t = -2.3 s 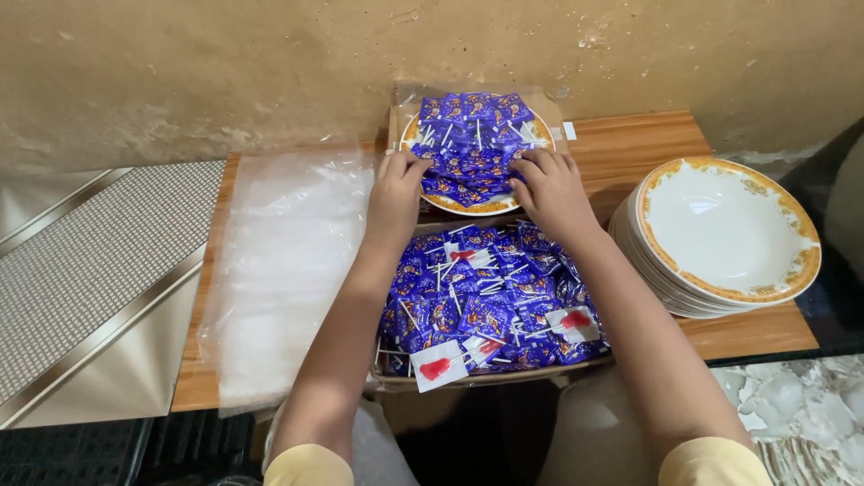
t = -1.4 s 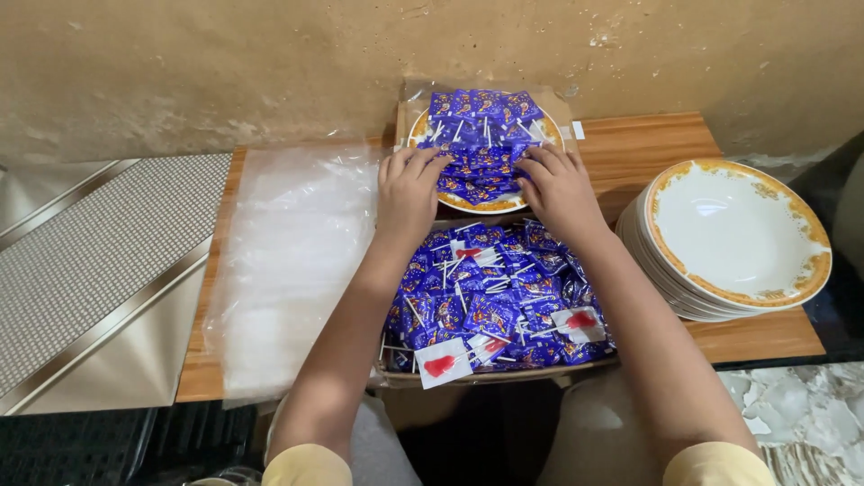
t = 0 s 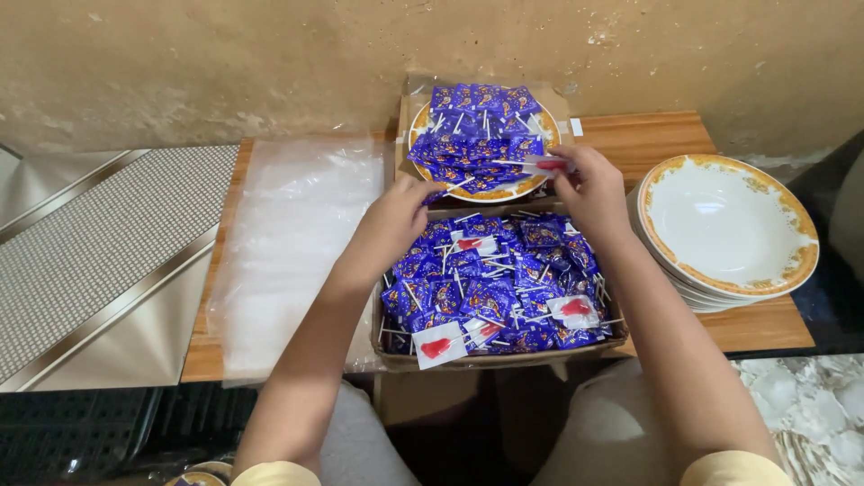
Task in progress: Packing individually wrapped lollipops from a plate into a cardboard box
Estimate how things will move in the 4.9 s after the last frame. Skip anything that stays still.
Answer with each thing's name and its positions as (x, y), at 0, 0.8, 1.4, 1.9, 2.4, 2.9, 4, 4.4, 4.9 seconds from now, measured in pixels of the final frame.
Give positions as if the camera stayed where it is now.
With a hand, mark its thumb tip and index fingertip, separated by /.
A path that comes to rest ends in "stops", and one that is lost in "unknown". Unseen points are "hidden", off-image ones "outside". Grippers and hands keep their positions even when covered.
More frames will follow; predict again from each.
purple wrapped lollipop: (433, 193) (429, 165) (442, 167) (446, 150) (440, 150) (448, 146) stops
purple wrapped red lollipop: (544, 166) (510, 151) (497, 154) (497, 152) (497, 152) (498, 151) stops
left hand: (422, 211)/(442, 187) (419, 178)/(429, 158) (426, 173)/(440, 164) (440, 155)/(453, 151) (428, 150)/(439, 148) (447, 152)/(460, 151) (446, 152)/(458, 149) (455, 164)/(463, 160) (482, 182)/(474, 158)
right hand: (557, 174)/(550, 153) (527, 156)/(516, 149) (496, 176)/(498, 157) (490, 182)/(496, 164) (494, 181)/(498, 167) (494, 181)/(499, 169) (495, 183)/(500, 174) (496, 183)/(499, 171) (492, 187)/(494, 169)

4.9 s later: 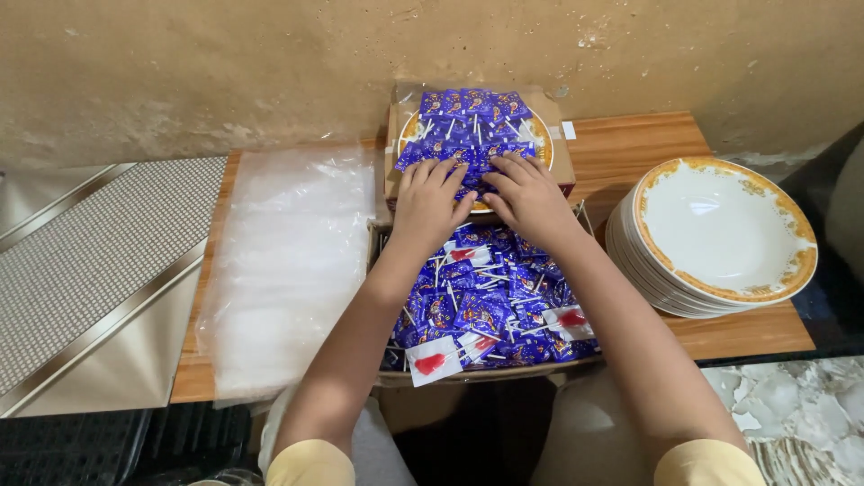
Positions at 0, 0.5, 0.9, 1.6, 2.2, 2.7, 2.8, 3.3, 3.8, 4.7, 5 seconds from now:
purple wrapped lollipop: hidden hidden hidden (428, 199) (428, 196) (430, 191) (432, 190) (425, 177) (418, 167) (421, 152) (422, 150)
purple wrapped lollipop: hidden hidden hidden (586, 149) (541, 153) (519, 156) (517, 158) (518, 158) (518, 155) (515, 152) (512, 150)
left hand: (473, 193)/(465, 167) (427, 276)/(426, 271) (435, 304)/(426, 284) (409, 196)/(433, 182) (409, 208)/(435, 177) (427, 202)/(436, 179) (428, 203)/(435, 181) (418, 191)/(432, 179) (405, 175)/(415, 166) (425, 175)/(423, 160) (436, 181)/(427, 163)
right hand: (484, 197)/(485, 179) (497, 277)/(493, 271) (483, 302)/(478, 276) (593, 160)/(586, 143) (563, 159)/(555, 150) (529, 170)/(524, 160) (520, 173)/(522, 164) (514, 177)/(523, 160) (514, 177)/(522, 161) (515, 174)/(516, 154) (513, 176)/(516, 156)

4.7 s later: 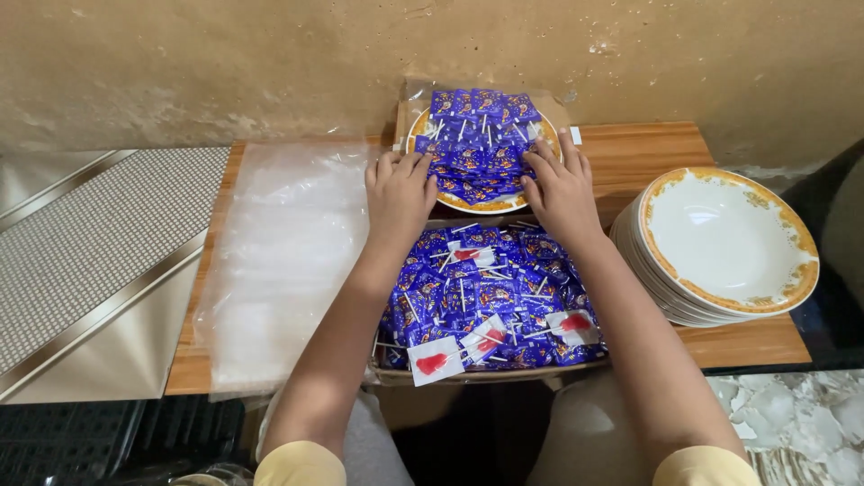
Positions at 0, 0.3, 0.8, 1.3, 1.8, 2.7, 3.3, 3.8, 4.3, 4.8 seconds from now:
purple wrapped red lollipop: hidden hidden hidden hidden (561, 177) (508, 170) (496, 168) (495, 164) hidden hidden
purple wrapped lollipop: hidden hidden hidden hidden (430, 243) (433, 235) (434, 231) (426, 209) (478, 167) (477, 144)
left hand: (433, 174)/(432, 158) (444, 180)/(436, 161) (450, 224)/(457, 218) (436, 290)/(433, 266) (439, 251)/(445, 227) (416, 245)/(446, 233) (430, 231)/(444, 213) (421, 206)/(418, 177) (415, 196)/(418, 177) (429, 204)/(429, 187)
right hand: (523, 177)/(525, 156) (521, 178)/(524, 159) (531, 214)/(533, 208) (527, 260)/(520, 248) (562, 185)/(566, 153) (520, 175)/(510, 168) (493, 187)/(492, 165) (465, 211)/(468, 206) (520, 177)/(526, 181) (508, 159)/(510, 165)

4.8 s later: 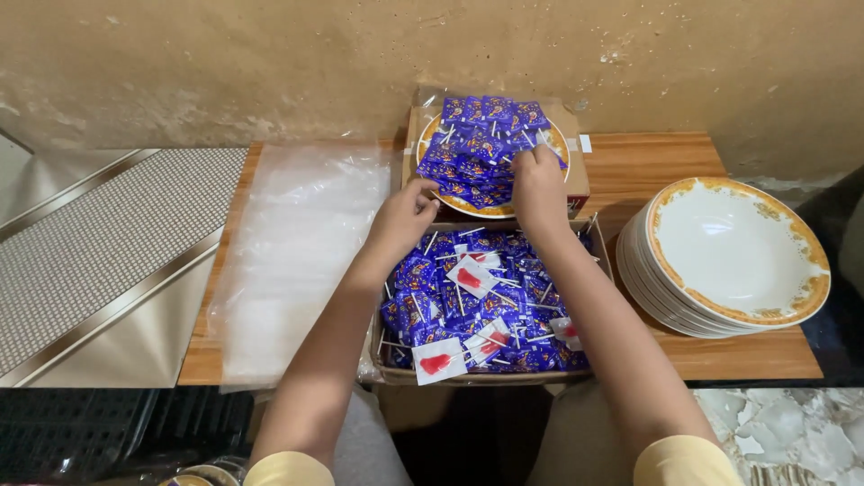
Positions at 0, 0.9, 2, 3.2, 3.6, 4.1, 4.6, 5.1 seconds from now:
purple wrapped lollipop: (487, 149) (461, 141) stops
red lollipop in white-backed purple wrapper: (471, 277) (471, 277) (461, 257) (443, 264) (441, 264) (440, 268) (464, 221) (450, 153)
purple wrapped lollipop: hidden hidden hidden (522, 173) (524, 145) (535, 139) stops
left hand: (438, 206)/(439, 190) (434, 206)/(428, 191) (457, 266)/(463, 246) (405, 270)/(412, 266) (402, 268)/(407, 266) (401, 266)/(408, 265) (422, 241)/(430, 236) (458, 202)/(458, 193)
right hand: (518, 164)/(520, 170) (498, 164)/(489, 159) (523, 276)/(528, 277) (562, 184)/(566, 184) (555, 166)/(558, 164) (541, 169)/(542, 163) (538, 166)/(539, 160) (461, 222)/(460, 215)

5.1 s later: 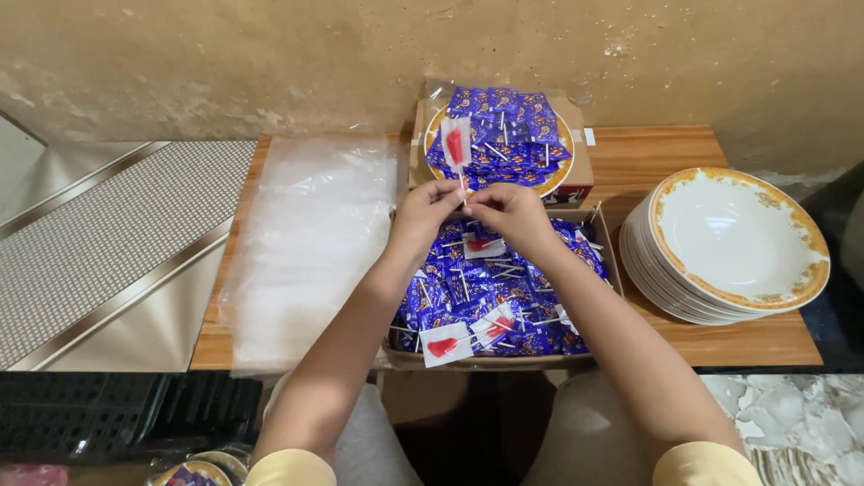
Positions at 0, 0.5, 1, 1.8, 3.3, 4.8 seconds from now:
red lollipop in white-backed purple wrapper: (456, 142) (494, 160) (518, 135) (496, 134) stops
left hand: (464, 191)/(463, 183) (450, 184)/(450, 162) (442, 179)/(449, 164) (448, 192)/(453, 179) (416, 293)/(422, 291) (404, 210)/(405, 207)
right hand: (467, 210)/(466, 203) (543, 177)/(542, 172) (555, 162)/(557, 160) (527, 162)/(527, 159) (547, 188)/(551, 185) (490, 201)/(479, 181)

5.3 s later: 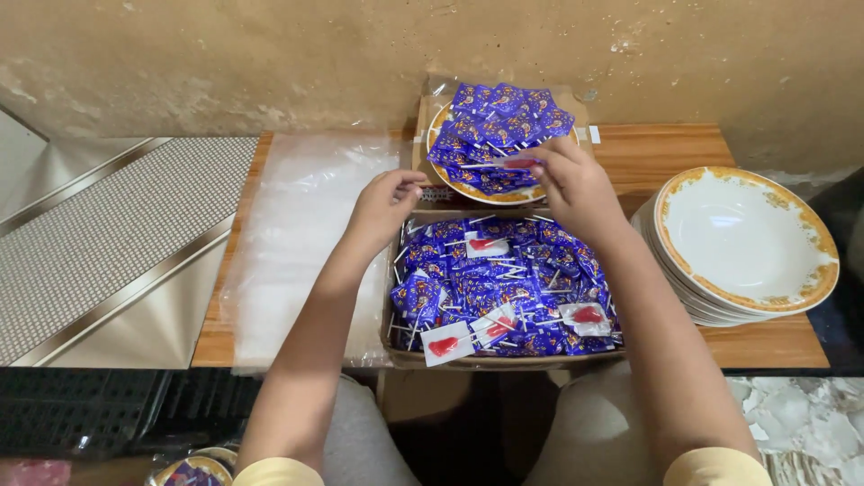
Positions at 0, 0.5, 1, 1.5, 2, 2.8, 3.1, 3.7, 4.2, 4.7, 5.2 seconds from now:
purple wrapped red lollipop: (521, 162) (520, 180) (497, 180) (500, 178) (500, 178) (500, 178) (500, 178) hidden hidden hidden hidden
red lollipop in white-backed purple wrapper: hidden hidden hidden hidden hidden (430, 175) (452, 178) (475, 180) (482, 181) stops
red lollipop in white-backed purple wrapper: hidden hidden hidden hidden hidden (597, 157) (604, 159) (564, 176) (523, 182) stops
left hand: (419, 191)/(425, 177) (433, 203)/(438, 196) (421, 215)/(427, 208) (431, 249)/(435, 246) (435, 263)/(442, 249) (428, 186)/(425, 161) (451, 183)/(461, 178) (468, 199)/(479, 186) (480, 217)/(489, 195) (476, 217)/(487, 185) (474, 221)/(485, 189)
right hand: (530, 166)/(520, 158) (532, 187)/(530, 183) (497, 194)/(497, 185) (486, 230)/(487, 227) (489, 281)/(489, 270) (600, 156)/(607, 152) (612, 153)/(619, 147) (574, 178)/(562, 174) (527, 197)/(523, 189) (509, 215)/(510, 191) (512, 216)/(517, 196)

